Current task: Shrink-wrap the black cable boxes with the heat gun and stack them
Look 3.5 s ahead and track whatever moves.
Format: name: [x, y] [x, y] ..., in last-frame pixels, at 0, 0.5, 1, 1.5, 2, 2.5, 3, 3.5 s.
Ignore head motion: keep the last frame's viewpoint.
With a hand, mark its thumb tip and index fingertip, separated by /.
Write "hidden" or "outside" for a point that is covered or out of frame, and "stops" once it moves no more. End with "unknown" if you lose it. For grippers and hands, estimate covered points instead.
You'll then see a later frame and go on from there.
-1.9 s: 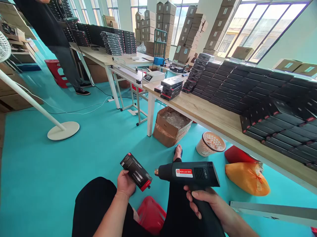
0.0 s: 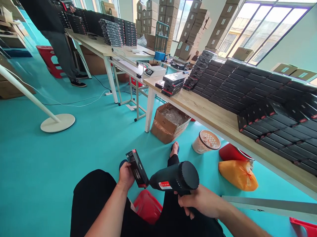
black heat gun: [174, 179] [186, 170] [169, 166] [184, 157] [189, 158] [170, 160] [188, 155] [173, 150]
black cable box: [138, 169] [140, 162] [138, 165] [144, 163] [144, 162] [139, 164] [138, 160] hidden
left hand: [132, 164]/[134, 161] [138, 166]/[137, 160] [140, 169]/[141, 162] [138, 168]/[141, 161] [138, 167]/[140, 160] [137, 168]/[141, 161] [136, 164]/[136, 159] unknown
right hand: [181, 205]/[177, 198] [185, 185]/[180, 183] [171, 184]/[169, 180] [181, 172]/[178, 170] [190, 169]/[184, 170] [171, 178]/[170, 173] [183, 169]/[181, 168] [171, 166]/[168, 164]

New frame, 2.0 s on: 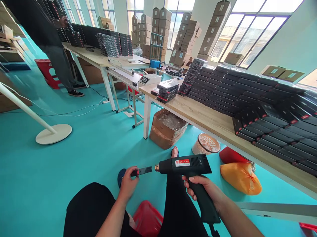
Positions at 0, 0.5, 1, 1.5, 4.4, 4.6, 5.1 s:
black heat gun: [187, 166] [168, 169] [186, 163] [170, 159] [166, 158] [174, 173] [176, 170]
black cable box: [142, 171] [138, 174] [137, 170] hidden [135, 179] [130, 178] [130, 177]
right hand: [189, 178]/[183, 179] [170, 189]/[168, 184] [182, 178]/[180, 177] [168, 176]/[166, 174] [167, 175]/[166, 173] [178, 194]/[174, 190] [179, 185]/[173, 184]

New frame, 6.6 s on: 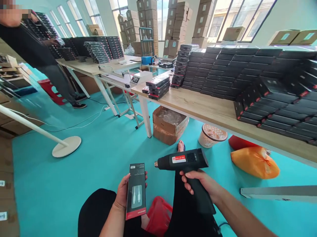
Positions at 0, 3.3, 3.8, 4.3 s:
black heat gun: [184, 161] hidden hidden [197, 169]
black cable box: [137, 191] [270, 85] [270, 85] hidden
black cable box: [158, 80] [168, 73] [147, 69] [146, 165]
left hand: [134, 174]/[143, 170] [177, 75]/[173, 61] [152, 73]/[148, 67] [150, 170]/[147, 165]

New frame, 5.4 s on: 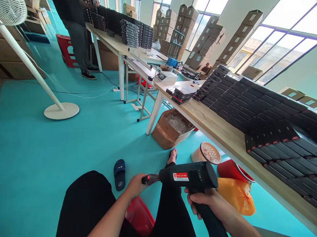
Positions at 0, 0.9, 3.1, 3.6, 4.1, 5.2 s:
black heat gun: [189, 176] [190, 188] hidden hidden hidden hidden
black cable box: [151, 179] [135, 174] hidden hidden hidden [108, 160]
left hand: [153, 182]/[151, 181] [127, 161]/[140, 162] unknown
right hand: [190, 195]/[186, 193] [199, 207]/[188, 206] unknown

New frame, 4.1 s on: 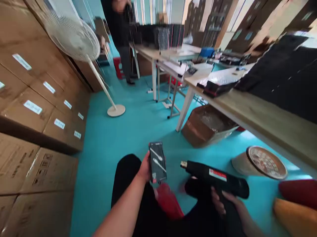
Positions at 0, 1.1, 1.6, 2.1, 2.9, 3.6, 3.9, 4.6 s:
black heat gun: hidden hidden hidden hidden [188, 202] [206, 167] [206, 165] [189, 171]
black cable box: hidden [144, 152] [148, 157] [151, 161] [150, 161] [163, 174] stops

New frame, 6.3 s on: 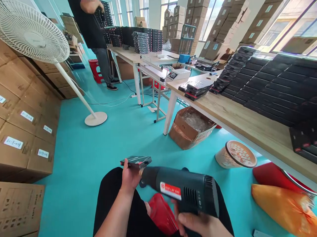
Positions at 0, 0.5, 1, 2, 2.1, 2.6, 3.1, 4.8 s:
black heat gun: [181, 188] [185, 180] [191, 177] [191, 185] [187, 173] [180, 181] [183, 199] [176, 172]
black cable box: [136, 161] [141, 162] [143, 163] [148, 169] [150, 171] [150, 173] hidden [153, 175]
left hand: [130, 158]/[135, 158] [133, 158]/[137, 160] [134, 158]/[139, 159] [147, 169]/[148, 167] [148, 169]/[149, 167] [146, 169]/[147, 167] unknown
right hand: [182, 208]/[181, 220] [179, 198]/[176, 201] [180, 200]/[183, 212] [190, 202]/[185, 200] [186, 192]/[183, 191] [184, 201]/[183, 196] [197, 229]/[198, 228] [178, 199]/[178, 197]

